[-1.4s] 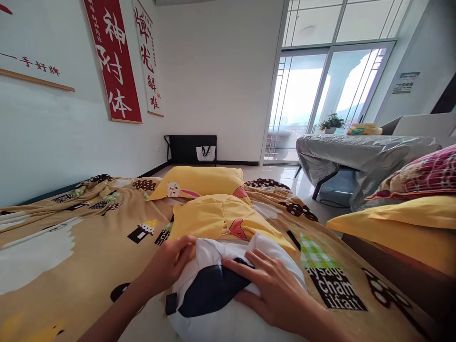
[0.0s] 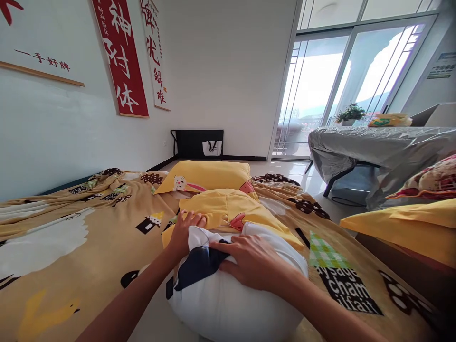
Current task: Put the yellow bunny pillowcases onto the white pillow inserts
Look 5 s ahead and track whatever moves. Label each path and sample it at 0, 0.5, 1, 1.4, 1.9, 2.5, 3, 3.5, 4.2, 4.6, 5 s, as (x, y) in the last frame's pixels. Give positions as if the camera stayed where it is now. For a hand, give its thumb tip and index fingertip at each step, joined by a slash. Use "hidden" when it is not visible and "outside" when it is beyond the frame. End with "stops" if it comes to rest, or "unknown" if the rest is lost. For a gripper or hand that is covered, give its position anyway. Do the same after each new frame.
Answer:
white pillow insert: (235, 285) (244, 263) (274, 260) (245, 282) (242, 266) (246, 262) (240, 270) (254, 254) stops
yellow bunny pillowcase: (224, 211) (211, 207) (214, 203) (223, 211) (224, 205) (225, 203) (219, 206) (222, 201) stops
left hand: (202, 227)/(205, 220) (175, 242)/(179, 239) (199, 230)/(205, 227) (225, 215)/(225, 215) (221, 219)/(222, 218) (216, 229)/(218, 222) (213, 215)/(213, 211) (211, 228)/(212, 222) (208, 222)/(210, 218) (219, 224)/(217, 225) (222, 224)/(223, 224)
right hand: (221, 263)/(210, 244) (248, 226)/(238, 209) (304, 225)/(295, 210) (263, 252)/(241, 232) (248, 226)/(236, 223) (263, 229)/(245, 212) (237, 234)/(226, 231) (267, 219)/(261, 222) (267, 220)/(258, 216) (265, 219)/(257, 218) (263, 221)/(259, 223)

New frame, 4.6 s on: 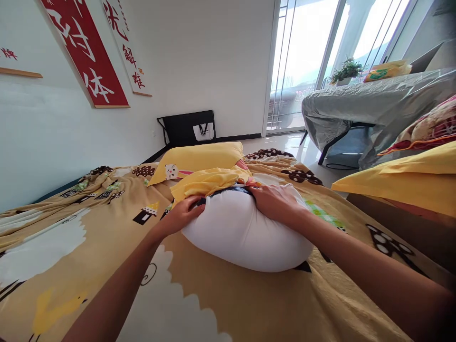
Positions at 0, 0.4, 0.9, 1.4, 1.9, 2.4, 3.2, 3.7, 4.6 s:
white pillow insert: (246, 230) (249, 229) (251, 232) (286, 226) (276, 220) (283, 219) (293, 217) (309, 220) (295, 232)
yellow bunny pillowcase: (209, 181) (211, 182) (212, 184) (209, 182) (211, 177) (209, 178) (224, 171) (232, 171) (219, 198)
left hand: (207, 205)/(207, 207) (211, 204)/(213, 204) (224, 199)/(223, 195) (224, 195)/(227, 194) (193, 203)/(193, 198) (204, 204)/(201, 204) (205, 206)/(209, 193) (215, 198)/(219, 202) (202, 246)/(209, 248)
right hand: (255, 193)/(249, 193) (253, 195)/(252, 198) (257, 195)/(255, 195) (235, 237)/(237, 206) (230, 216)/(230, 187) (216, 243)/(207, 213) (238, 207)/(237, 190) (249, 224)/(239, 211) (288, 240)/(277, 225)

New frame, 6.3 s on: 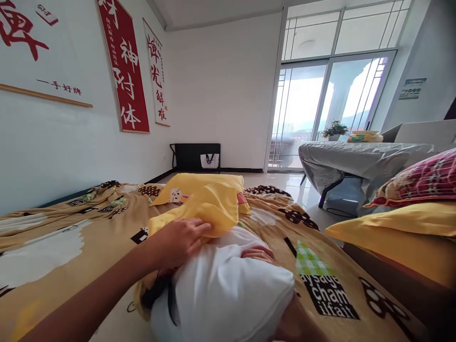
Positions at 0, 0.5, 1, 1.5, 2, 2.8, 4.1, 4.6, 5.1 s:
white pillow insert: (228, 285) (185, 299) (181, 296) (185, 293) (186, 294) (155, 294) (195, 281) (199, 269) (192, 234)
yellow bunny pillowcase: (199, 214) (172, 222) (171, 214) (177, 216) (169, 224) (157, 219) (178, 230) (174, 234) (158, 214)
left hand: (202, 240)/(218, 230) (151, 205)/(148, 211) (175, 267)/(181, 256) (179, 240)/(173, 249) (165, 264)/(168, 262) (141, 264)/(141, 269) (155, 295)/(166, 291) (159, 304)/(156, 317) (148, 262)/(154, 260)
right hand: (248, 322)/(240, 260) (203, 324)/(192, 316) (198, 339)/(185, 330) (183, 264)/(198, 263) (187, 248)/(189, 255) (168, 249)/(171, 250) outside/(174, 307) (166, 307)/(163, 305) (135, 265)/(141, 264)

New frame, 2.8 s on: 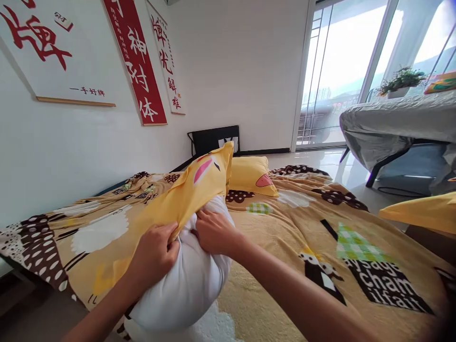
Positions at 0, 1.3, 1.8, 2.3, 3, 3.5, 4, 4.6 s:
white pillow insert: (189, 266) (224, 257) (227, 248) (217, 215) (230, 227) (211, 206) (205, 208) (180, 205)
yellow bunny pillowcase: (182, 201) (202, 211) (199, 214) (182, 196) (190, 211) (175, 201) (166, 190) (154, 196)
left hand: (173, 241)/(174, 245) (188, 267)/(198, 265) (192, 275)/(191, 285) (178, 239)/(183, 238) (196, 247)/(195, 232) (183, 210)/(189, 210) (171, 209)/(176, 203) (158, 191)/(161, 186)
right hand: (196, 229)/(198, 230) (215, 313)/(206, 279) (200, 278)/(197, 276) (168, 241)/(173, 241) (215, 267)/(205, 256) (187, 244)/(182, 238) (163, 223)/(163, 222) (182, 223)/(177, 205)

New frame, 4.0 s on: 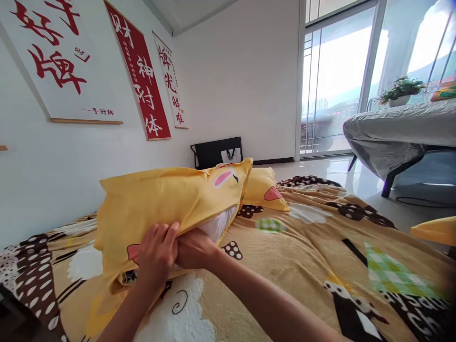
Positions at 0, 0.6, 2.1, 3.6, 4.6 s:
white pillow insert: (212, 228) (185, 224) (178, 269) hidden (237, 337)
yellow bunny pillowcase: (171, 211) (158, 215) (169, 235) (256, 266) (257, 236)
left hand: (177, 233)/(182, 226) (162, 210)/(166, 204) (113, 277)/(112, 281) (145, 222)/(152, 214) (84, 138)/(88, 148)
right hand: (167, 247)/(167, 245) (187, 246)/(183, 225) (250, 208)/(250, 202) unknown

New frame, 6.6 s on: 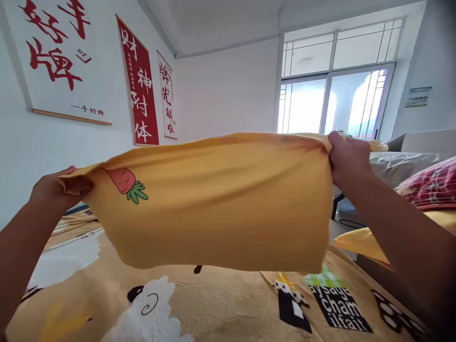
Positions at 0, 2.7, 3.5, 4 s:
yellow bunny pillowcase: hidden hidden (189, 259) (195, 131)

